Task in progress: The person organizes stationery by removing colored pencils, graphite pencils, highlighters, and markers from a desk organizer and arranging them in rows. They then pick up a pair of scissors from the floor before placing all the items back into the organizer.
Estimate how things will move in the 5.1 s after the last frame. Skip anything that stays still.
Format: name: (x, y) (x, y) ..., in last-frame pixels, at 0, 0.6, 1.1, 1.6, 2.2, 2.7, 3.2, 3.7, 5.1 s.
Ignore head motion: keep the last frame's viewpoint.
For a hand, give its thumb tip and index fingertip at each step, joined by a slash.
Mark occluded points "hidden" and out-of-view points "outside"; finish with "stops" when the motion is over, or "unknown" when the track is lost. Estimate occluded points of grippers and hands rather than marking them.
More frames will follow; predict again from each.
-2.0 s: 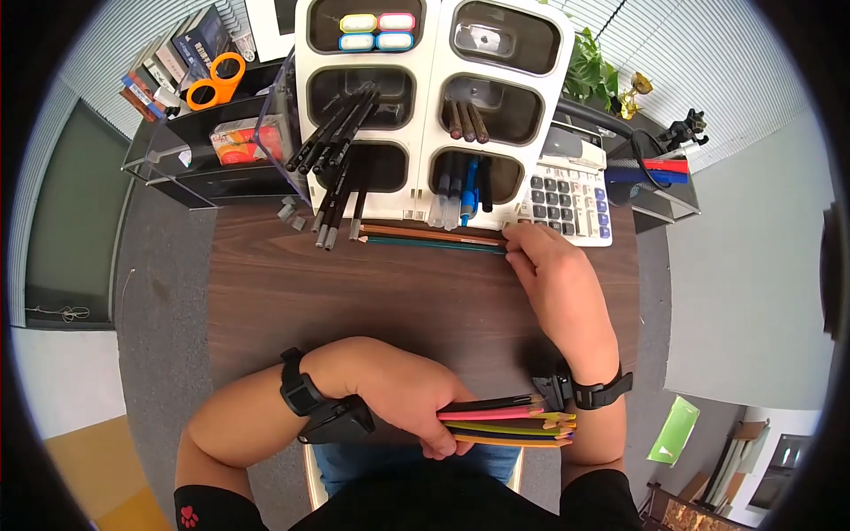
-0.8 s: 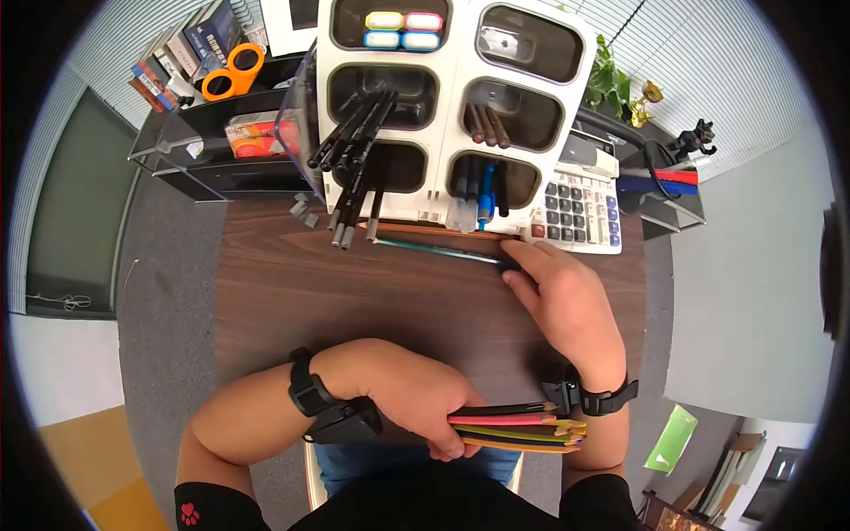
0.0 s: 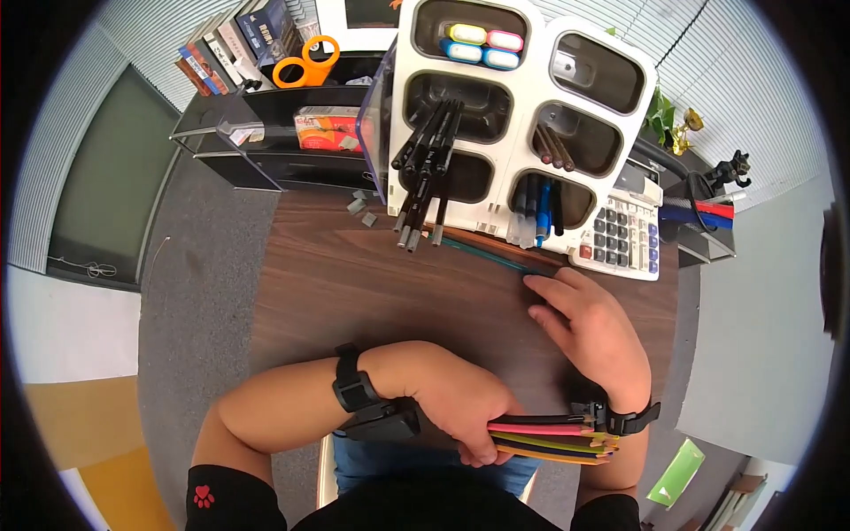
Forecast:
bunch of colored pencils: (550, 438) (548, 430) (562, 353) (554, 428) (553, 430) (560, 404) (561, 318) (554, 422) (549, 425)
light orange pencil: (550, 457) (552, 449) (580, 369) (555, 449) (554, 450) (568, 423) (587, 319) (516, 300) (514, 266)
navy blue pencil: hidden hidden (571, 362) hidden hidden (563, 417) (572, 322) hidden hidden
olive green pencil: (547, 443) (546, 437) (563, 357) (553, 435) (552, 435) (559, 410) (559, 314) hidden hidden
pink pencil: (539, 429) (537, 423) (543, 349) (542, 419) (542, 420) (547, 400) (541, 319) (546, 422) (538, 424)
left hand: (487, 465)/(492, 461) (491, 459)/(493, 456) (545, 416)/(536, 417) (511, 460)/(500, 456) (508, 460)/(500, 455) (524, 448)/(516, 443) (558, 385)/(559, 387) (501, 451)/(495, 453) (499, 457)/(493, 454)
right hand: (541, 312)/(538, 278) (541, 337)/(535, 303) (567, 403)/(557, 376) (545, 302)/(542, 267) (548, 300)/(550, 262) (613, 267)/(606, 263) (572, 355)/(566, 332) (539, 326)/(548, 299) (591, 288)/(587, 272)

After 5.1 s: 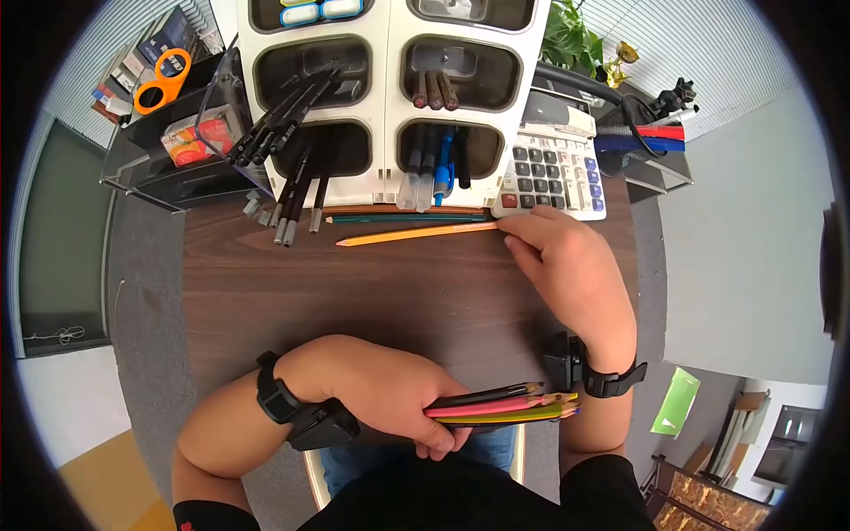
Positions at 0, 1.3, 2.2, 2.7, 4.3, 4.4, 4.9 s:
bunch of colored pencils: (502, 405) (503, 406) (505, 403) (513, 372) (508, 408) (506, 414) (502, 415)
light orange pencil: (420, 234) (407, 225) stops
navy blue pencil: hidden hidden hidden hidden (442, 279) (448, 279) (418, 239)
pink pencil: (489, 406) (493, 405) (497, 404) (501, 374) (497, 410) (496, 414) (492, 417)
left hand: (450, 450)/(446, 446) (452, 453)/(450, 450) (452, 447)/(450, 446) (469, 435)/(462, 434) (450, 451)/(445, 451) stops
right hand: (522, 241)/(514, 224) (495, 255)/(485, 238) (493, 260)/(473, 235) (534, 242)/(518, 227) (490, 322)/(494, 279) (511, 308)/(517, 278) (523, 254)/(536, 241)

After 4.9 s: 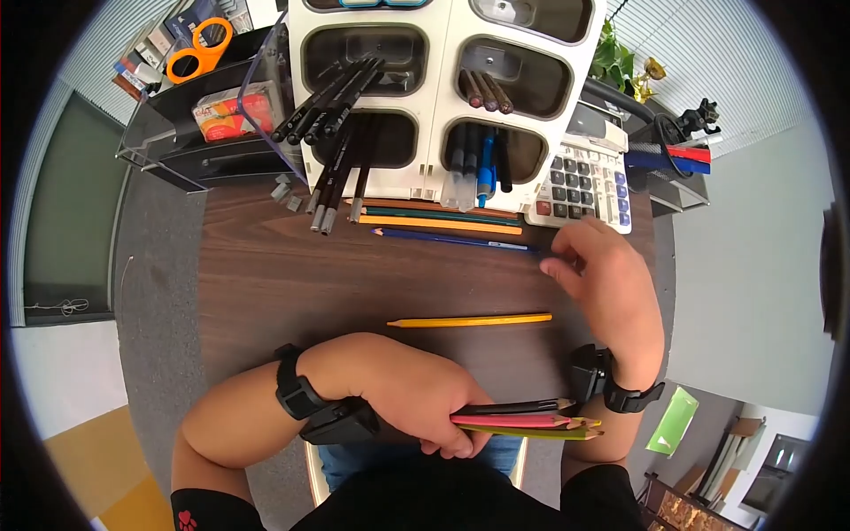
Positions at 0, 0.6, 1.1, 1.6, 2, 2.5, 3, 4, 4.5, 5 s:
navy blue pencil: (453, 239) (444, 237) (436, 231) stops
golden yellow pencil: (470, 320) (470, 320) (470, 320) (470, 320) (470, 320) (470, 320) (470, 320) (434, 247) (444, 252) (436, 255)
right hand: (553, 262)/(567, 250) (533, 251)/(533, 228) (523, 241)/(534, 229) (520, 243)/(531, 236) (544, 230)/(543, 224) (548, 245)/(544, 235) (543, 248)/(546, 245) (510, 268)/(543, 266) (527, 262)/(546, 260) (527, 249)/(542, 246)

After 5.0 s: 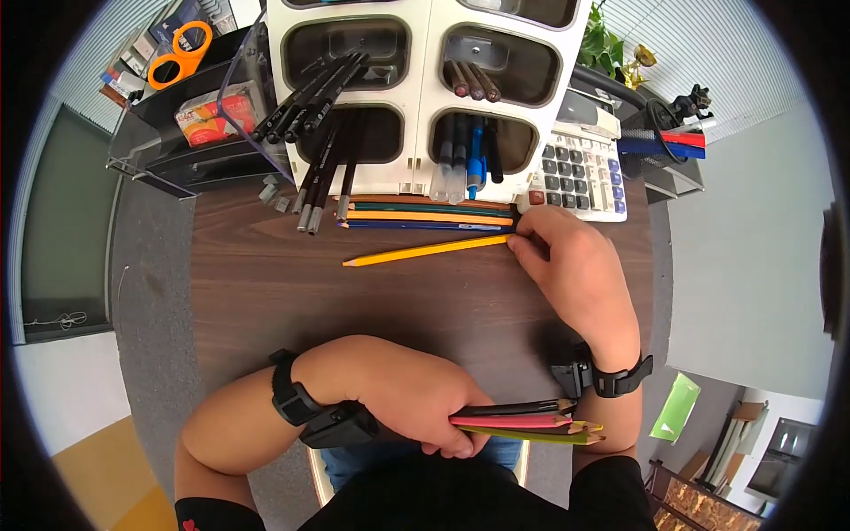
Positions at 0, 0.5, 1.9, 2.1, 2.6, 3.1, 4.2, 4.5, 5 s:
bunch of colored pencils: (523, 421) (523, 419) (526, 407) (522, 426) (524, 423) (525, 420) (518, 421) (520, 422) (530, 351)
lemon yellow pencil: hidden hidden (634, 239) (468, 268) (464, 261) (442, 248) (424, 243) stops
olive green pencil: (527, 435) (527, 434) hidden (531, 436) (532, 433) (531, 429) (523, 433) (524, 434) (543, 358)
pink pencil: (511, 421) (511, 419) (517, 407) (515, 426) (516, 424) (517, 421) (510, 425) (512, 425) (520, 355)
left hand: (471, 457)/(464, 451) (469, 455)/(465, 450) (491, 421)/(486, 429) (462, 452)/(465, 459) (464, 454)/(465, 460) (465, 452)/(467, 457) (464, 453)/(467, 456) (468, 452)/(464, 456) (507, 420)/(505, 425)
right hand: (521, 240)/(537, 237) (528, 244)/(542, 238) (648, 217)/(646, 215) (489, 307)/(494, 278) (504, 277)/(515, 258) (535, 265)/(545, 252) (523, 250)/(538, 246) (521, 249)/(536, 243) (547, 269)/(550, 264)

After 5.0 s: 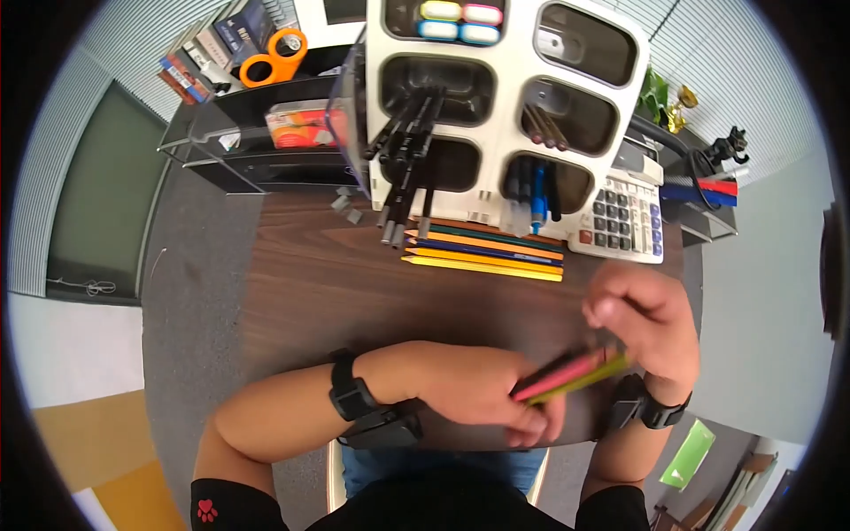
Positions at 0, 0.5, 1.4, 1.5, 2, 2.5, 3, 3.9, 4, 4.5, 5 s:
bunch of colored pencils: (568, 374) (557, 334) (547, 434) (548, 434) (544, 439) (545, 438) (556, 370) (544, 439) stops
olive green pencil: (579, 381) (572, 309) (513, 300) (503, 288) (497, 281) (483, 275) stops
dark brown pencil: hidden hidden hidden hidden hidden hidden hidden (496, 303) (489, 320) (489, 309) (485, 282)
pink pencil: (559, 377) (555, 353) (544, 438) (544, 438) (539, 443) (539, 442) (557, 375) (544, 443) stops
left hand: (541, 435)/(537, 441) (563, 405)/(553, 410) (501, 470)/(489, 474) (501, 471)/(489, 475) (500, 472)/(489, 476) (500, 472)/(490, 475) (546, 431)/(533, 436) (499, 470)/(487, 470) (501, 467)/(490, 468) stops
right hand: (592, 302)/(594, 297) (556, 372)/(555, 349) (556, 324)/(561, 303) (550, 316)/(559, 296) (577, 303)/(588, 296) (564, 291)/(579, 286) (586, 367)/(583, 348) (525, 336)/(527, 293) (540, 328)/(548, 296) (568, 313)/(586, 306) (562, 298)/(578, 298)

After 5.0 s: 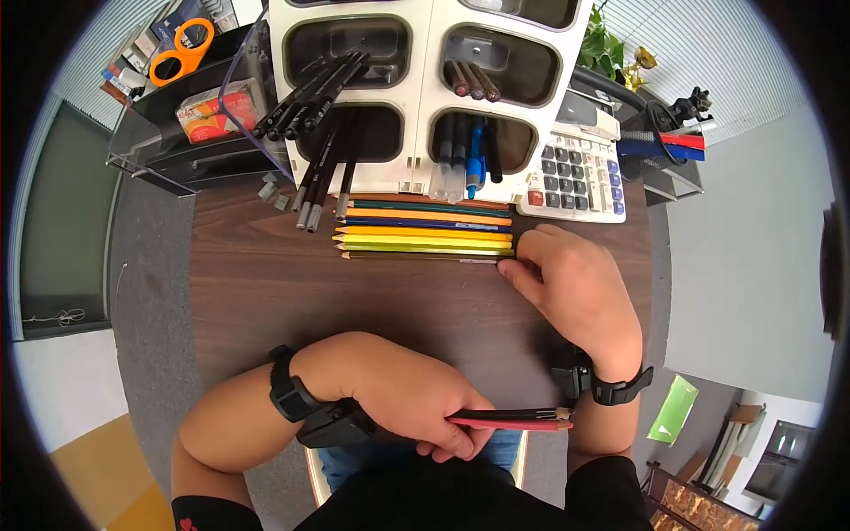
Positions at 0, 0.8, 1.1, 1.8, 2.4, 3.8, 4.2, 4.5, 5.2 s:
bunch of colored pencils: (510, 419) (510, 416) (511, 416) (507, 326) (513, 399) (505, 434) stops
pink pencil: (510, 425) (509, 421) (510, 421) (511, 332) (577, 309) (429, 285) (424, 286) (419, 269) (417, 266)
left hand: (470, 455)/(456, 456) (470, 454)/(457, 456) (469, 453)/(460, 454) (517, 388)/(503, 399) (490, 453)/(460, 448) (471, 465)/(439, 451) (472, 463)/(442, 453) stops
right hand: (514, 268)/(533, 265) (518, 266)/(529, 258) (505, 273)/(527, 265) (519, 385)/(506, 348) (618, 270)/(597, 265) (533, 296)/(544, 284) (508, 280)/(524, 263) (510, 274)/(528, 261) (508, 267)/(516, 259)

